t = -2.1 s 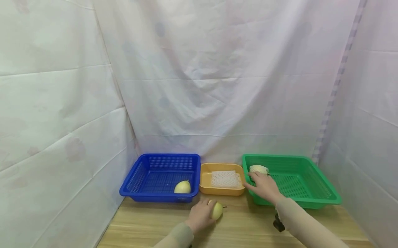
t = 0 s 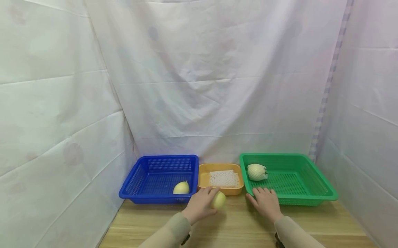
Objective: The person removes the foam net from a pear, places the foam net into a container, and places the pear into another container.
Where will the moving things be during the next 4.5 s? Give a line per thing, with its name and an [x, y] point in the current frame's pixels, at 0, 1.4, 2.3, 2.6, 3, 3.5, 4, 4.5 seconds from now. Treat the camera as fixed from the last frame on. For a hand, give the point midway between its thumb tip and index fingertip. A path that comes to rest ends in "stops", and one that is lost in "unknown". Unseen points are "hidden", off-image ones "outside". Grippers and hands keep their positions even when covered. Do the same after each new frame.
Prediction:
bare yellow pear: [218, 200] [202, 177] [179, 171] [175, 172] [170, 175] [168, 179] [167, 183] [167, 186]
left hand: [219, 201] [202, 179] [180, 173] [175, 173] [171, 176] [169, 181] [167, 183] [168, 187]

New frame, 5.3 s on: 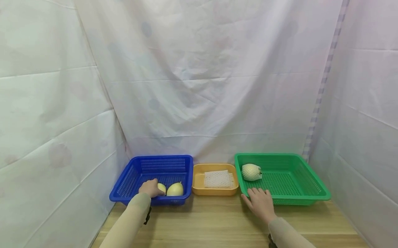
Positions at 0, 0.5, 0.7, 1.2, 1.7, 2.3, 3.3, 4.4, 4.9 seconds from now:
left hand: [160, 190] [160, 192] [160, 192] [161, 193] [161, 193] [160, 193] [164, 184] [189, 196] [188, 198]

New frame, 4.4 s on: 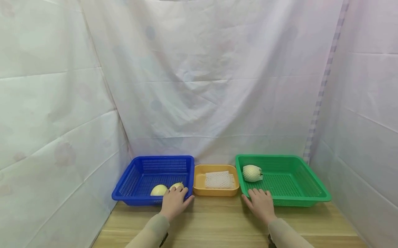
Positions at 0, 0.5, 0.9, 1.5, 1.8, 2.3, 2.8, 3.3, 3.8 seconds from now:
right hand: [247, 199] [247, 199] [247, 199] [249, 193] [248, 180] [250, 166] [247, 169] stops

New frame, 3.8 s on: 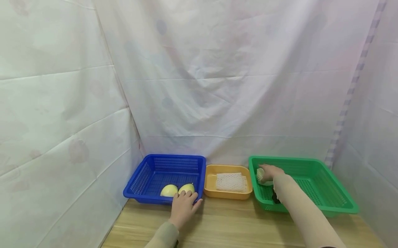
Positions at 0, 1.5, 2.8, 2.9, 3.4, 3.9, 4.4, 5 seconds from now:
pear in white foam net: [265, 176] [267, 184] [267, 189] [267, 189] [267, 189] [267, 190] [270, 187] [272, 183]
right hand: [261, 175] [264, 181] [265, 184] [265, 184] [265, 189] [266, 188] [269, 185] [271, 181]

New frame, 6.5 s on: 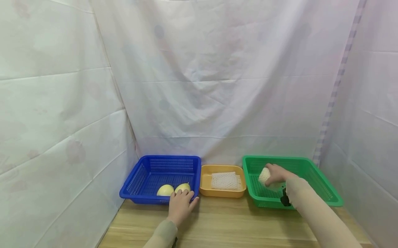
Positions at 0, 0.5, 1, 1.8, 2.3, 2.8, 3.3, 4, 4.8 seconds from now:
pear in white foam net: [268, 178] [269, 177] [267, 176] [261, 174] [257, 176] [252, 176] [244, 177] [237, 182] [232, 191]
right hand: [267, 178] [267, 177] [265, 176] [259, 174] [255, 175] [249, 177] [241, 178] [233, 183] [230, 192]

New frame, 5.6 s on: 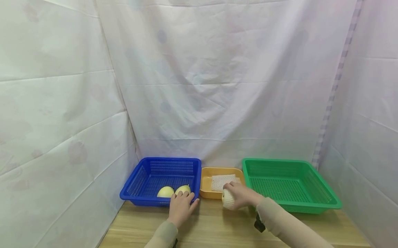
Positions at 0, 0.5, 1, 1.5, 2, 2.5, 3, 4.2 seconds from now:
pear in white foam net: [230, 199] [228, 206] [227, 211] stops
left hand: [196, 202] [196, 202] [196, 201] [196, 201] [195, 201] [200, 197] [215, 205] [223, 213]
right hand: [225, 201] [224, 209] [223, 213] [223, 217] stops

